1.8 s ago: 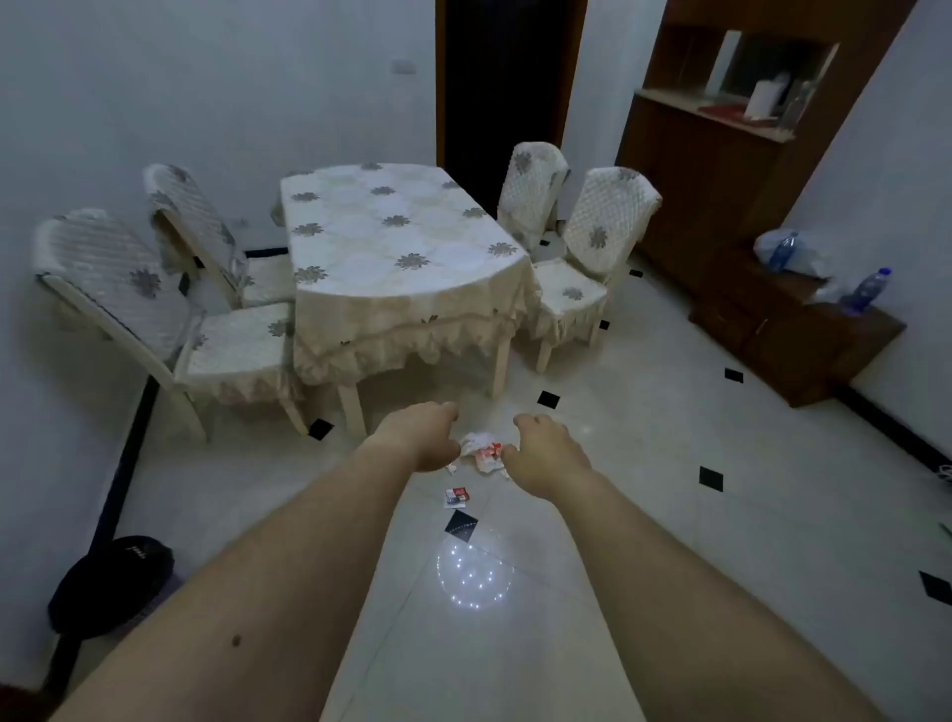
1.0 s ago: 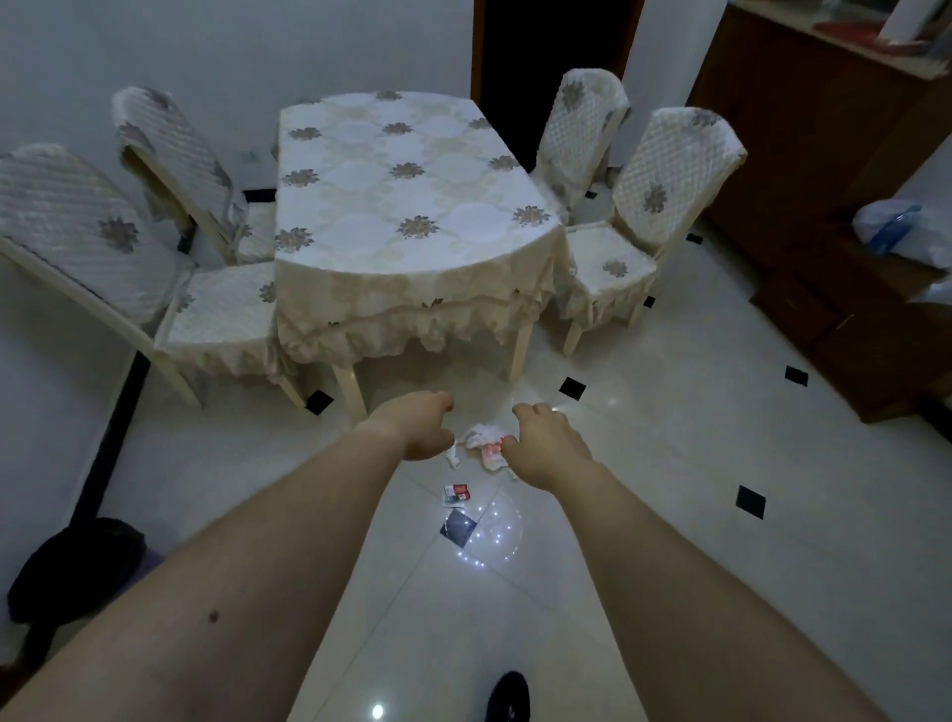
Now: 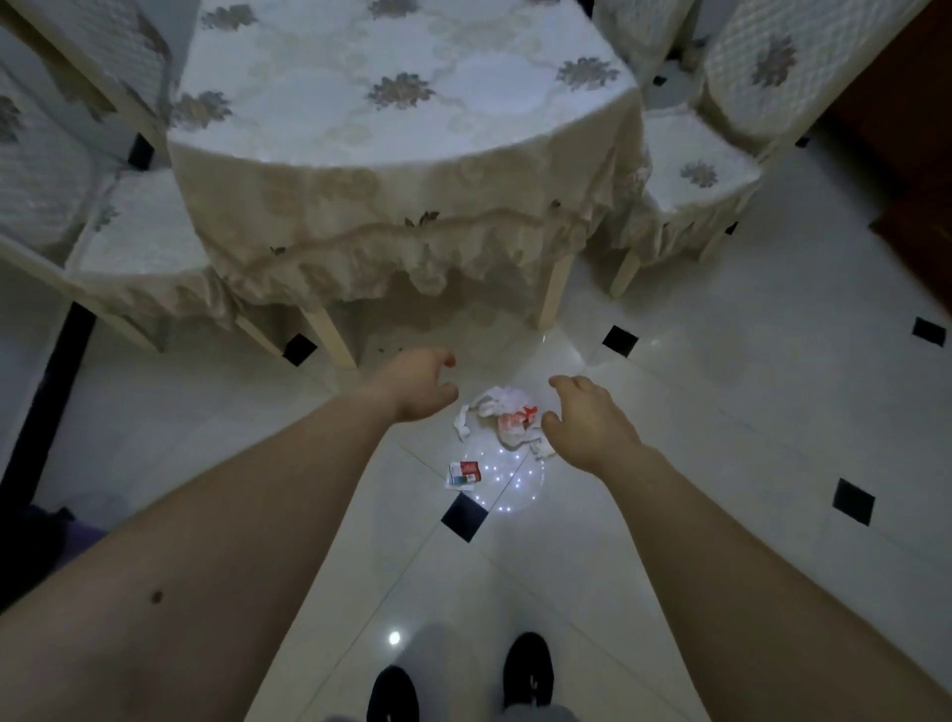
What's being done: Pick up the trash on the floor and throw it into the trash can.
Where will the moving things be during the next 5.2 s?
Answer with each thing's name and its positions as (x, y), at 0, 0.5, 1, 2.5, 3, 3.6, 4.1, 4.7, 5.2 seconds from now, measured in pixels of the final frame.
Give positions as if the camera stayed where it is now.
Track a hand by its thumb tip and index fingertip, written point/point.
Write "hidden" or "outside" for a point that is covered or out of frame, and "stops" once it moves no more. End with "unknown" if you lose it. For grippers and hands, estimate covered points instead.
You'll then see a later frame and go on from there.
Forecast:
red and white wrapper: (464, 473) (464, 473) (464, 473) (464, 473) (467, 475) (471, 483) (479, 458) (450, 412) (405, 378)
crumpled white tissue ball: (541, 448) (541, 448) (541, 448) (541, 448) (541, 448) (527, 450) (510, 445) (490, 406) (458, 367)
left hand: (452, 386)/(448, 361) (475, 400)/(471, 381) (471, 428)/(469, 411) (471, 465)/(468, 452) (461, 474)/(454, 460) (459, 475)/(456, 470) (464, 448)/(463, 453) (435, 404)/(435, 402) (385, 363)/(387, 368)
right hand: (549, 411)/(555, 383) (540, 411)/(544, 387) (531, 432)/(535, 415) (537, 453)/(541, 436) (550, 448)/(558, 440) (536, 449)/(536, 449) (519, 445)/(517, 440) (502, 401)/(501, 397) (469, 361)/(469, 358)

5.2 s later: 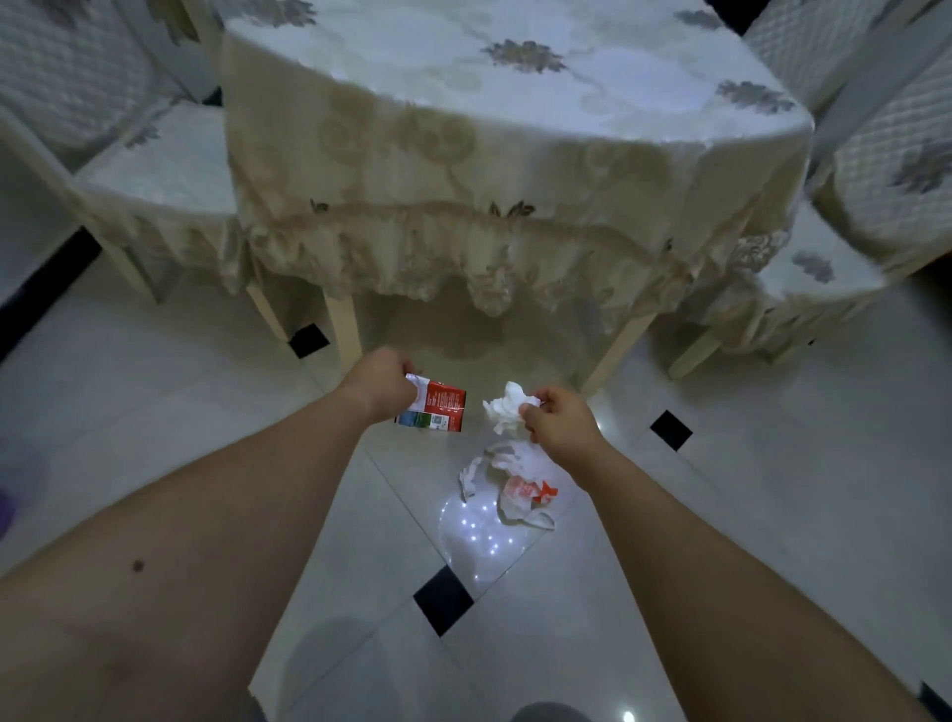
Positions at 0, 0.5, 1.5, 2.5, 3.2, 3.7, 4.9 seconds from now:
red and white wrapper: (433, 405) (255, 237) outside outside outside outside outside
crumpled white tissue ball: (509, 409) (373, 219) outside outside outside outside outside
left hand: (412, 378)/(411, 385) (153, 153)/(160, 182) unknown
right hand: (525, 407)/(524, 402) (387, 186)/(389, 195) unknown

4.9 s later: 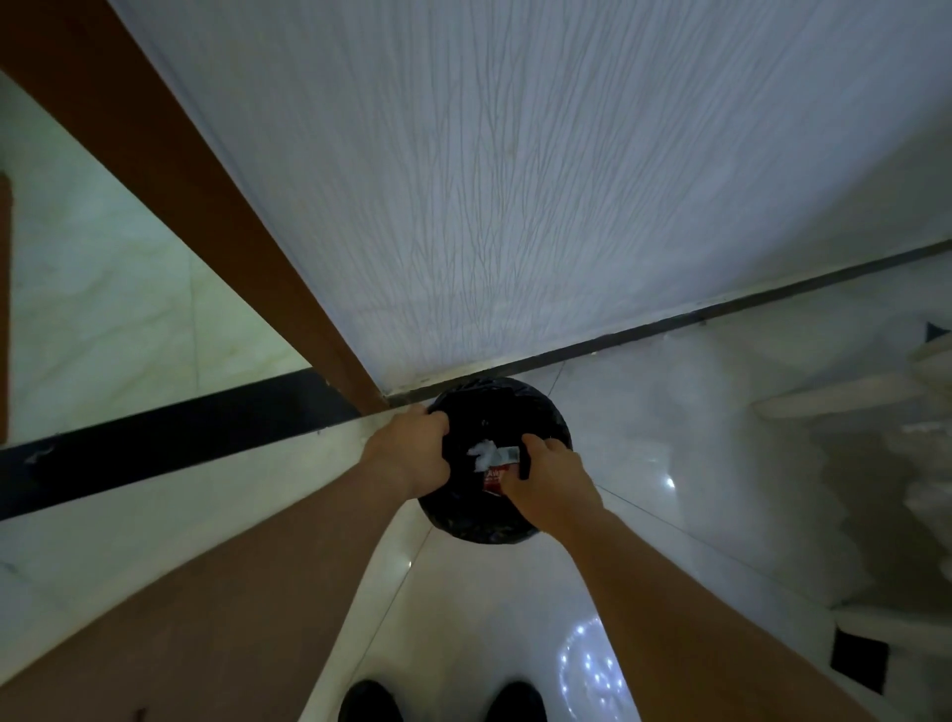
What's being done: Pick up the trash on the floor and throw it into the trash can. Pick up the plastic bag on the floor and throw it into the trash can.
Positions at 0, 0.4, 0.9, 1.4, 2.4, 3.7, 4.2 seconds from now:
right hand: (508, 467)/(526, 438) (559, 482)/(571, 442) unknown

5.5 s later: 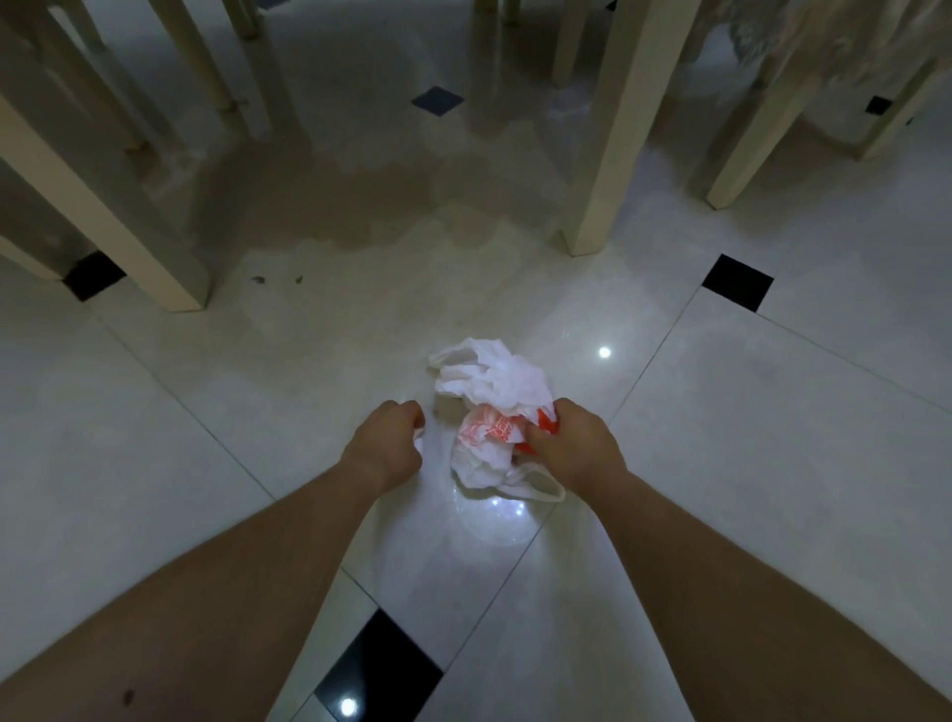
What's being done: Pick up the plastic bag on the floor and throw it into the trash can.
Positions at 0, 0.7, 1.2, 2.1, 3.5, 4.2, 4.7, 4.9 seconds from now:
small twisted white tissue: (418, 436) (225, 325) hidden hidden hidden hidden hidden hidden
white plastic bag with red print: (497, 414) (403, 290) hidden hidden hidden hidden outside outside
left hand: (410, 444)/(417, 432) (230, 351)/(245, 316) unknown
right hand: (525, 419)/(541, 427) (496, 273)/(522, 305) unknown

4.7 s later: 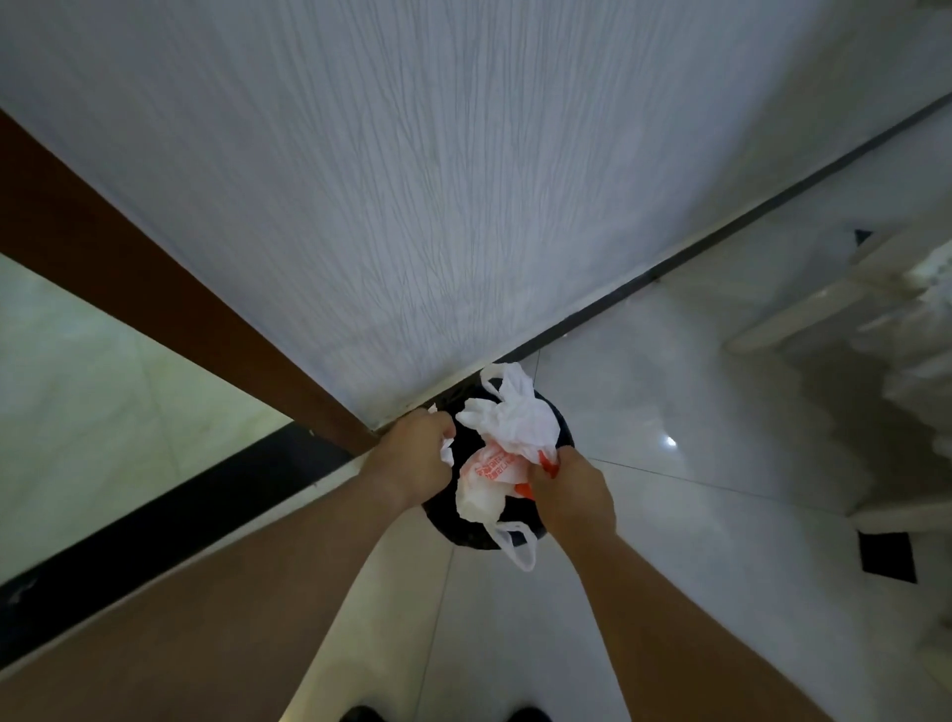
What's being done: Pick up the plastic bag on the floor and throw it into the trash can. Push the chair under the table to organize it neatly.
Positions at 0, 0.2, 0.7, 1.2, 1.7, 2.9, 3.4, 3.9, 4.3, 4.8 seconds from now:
small twisted white tissue: (446, 448) (453, 447) (460, 456) (464, 472) (491, 464) hidden hidden hidden hidden hidden
white plastic bag with red print: (504, 450) (503, 450) (500, 477) (500, 471) (500, 471) (500, 471) (500, 471) hidden hidden hidden
left hand: (439, 457)/(448, 442) (447, 453)/(455, 434) (454, 466)/(464, 453) (456, 478)/(463, 470) (490, 473)/(489, 447) outside unknown
right hand: (541, 458)/(548, 476) (529, 460)/(537, 473) (517, 490)/(528, 505) (496, 488)/(532, 457) (515, 489)/(555, 445) unknown

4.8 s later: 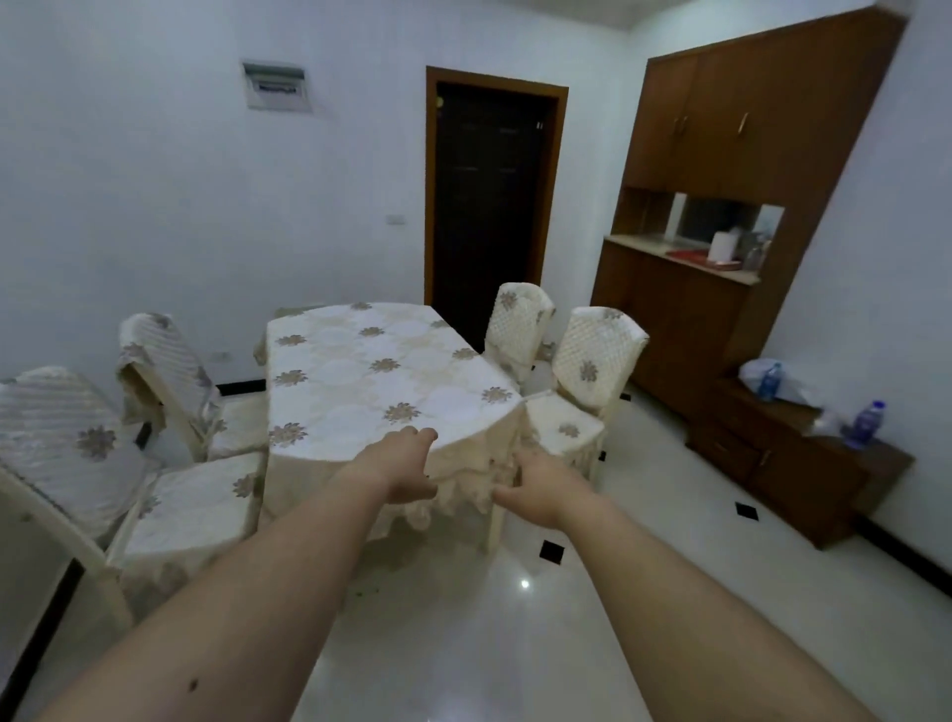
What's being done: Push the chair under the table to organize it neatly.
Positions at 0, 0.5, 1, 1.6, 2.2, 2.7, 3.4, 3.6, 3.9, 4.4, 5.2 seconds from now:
left hand: (432, 487)/(433, 434) (593, 479)/(594, 439) (640, 429)/(640, 401) (675, 382)/(678, 364) (734, 354)/(733, 337) (723, 335)/(719, 322) (695, 301)/(689, 289) (694, 293)/(688, 279) (699, 285)/(687, 270) (686, 281)/(674, 271) (636, 266)/(623, 261)
right hand: (490, 489)/(504, 460) (662, 487)/(674, 458) (696, 432)/(716, 415) (723, 386)/(737, 373) (771, 352)/(774, 343) (764, 331)/(764, 323) (728, 296)/(724, 292) (725, 291)/(719, 287) (725, 279)/(714, 275) (707, 275)/(695, 274) (647, 261)/(634, 257)

